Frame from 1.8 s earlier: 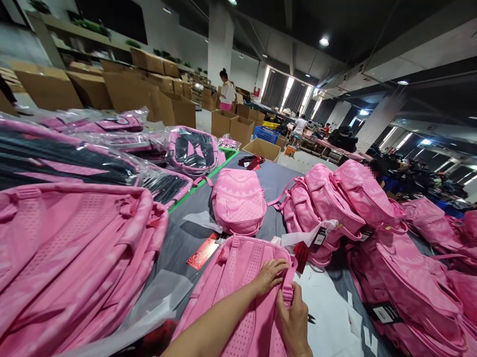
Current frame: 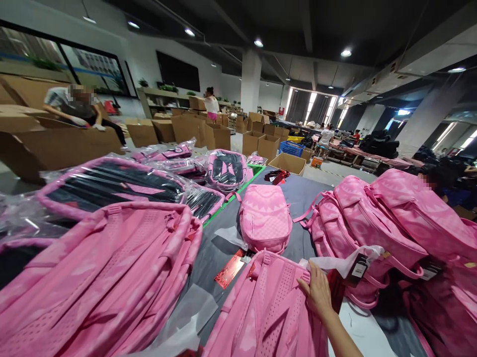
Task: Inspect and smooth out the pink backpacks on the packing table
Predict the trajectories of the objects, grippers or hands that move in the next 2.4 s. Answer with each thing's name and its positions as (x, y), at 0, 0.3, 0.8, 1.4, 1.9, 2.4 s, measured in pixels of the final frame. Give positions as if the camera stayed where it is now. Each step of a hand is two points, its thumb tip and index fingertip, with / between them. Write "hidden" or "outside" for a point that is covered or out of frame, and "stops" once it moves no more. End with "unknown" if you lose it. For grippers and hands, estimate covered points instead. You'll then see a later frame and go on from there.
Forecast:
pink camouflage backpack: (267, 315) (271, 306) (265, 339) (269, 318) (273, 320) outside
right hand: (298, 276)/(304, 264) (298, 282)/(303, 269) (297, 325)/(296, 307) (294, 284)/(295, 283) (310, 290)/(309, 275) outside/(260, 356)

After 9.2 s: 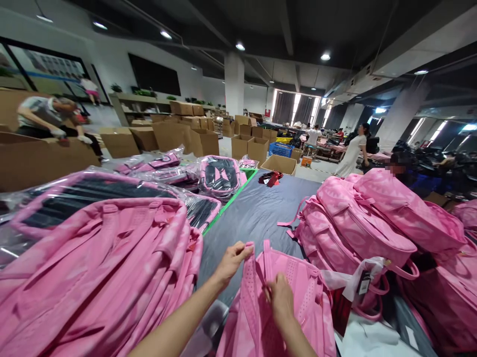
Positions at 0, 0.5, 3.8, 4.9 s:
pink camouflage backpack: (277, 312) (280, 314) (272, 309) (273, 328)
left hand: (255, 247)/(247, 261) (267, 260)/(267, 257) (269, 294)/(269, 289) (276, 276)/(275, 274)
right hand: (263, 291)/(259, 294) (285, 298)/(280, 294) (295, 271)/(298, 258) (290, 288)/(296, 280)

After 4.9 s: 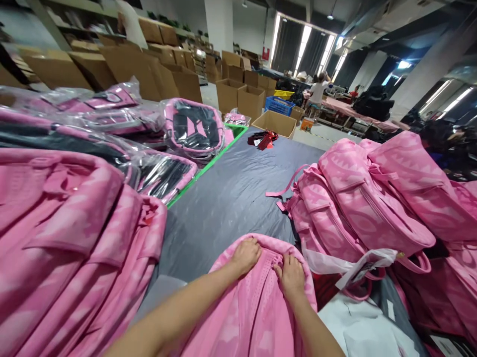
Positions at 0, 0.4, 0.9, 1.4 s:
pink camouflage backpack: (253, 307) (248, 302) (242, 331) (247, 308)
left hand: (260, 256)/(259, 252) (266, 283)/(265, 255) (262, 277)/(264, 256) outside
right hand: (275, 266)/(284, 257) (290, 256)/(286, 242) (286, 268)/(288, 252) (241, 324)/(239, 310)

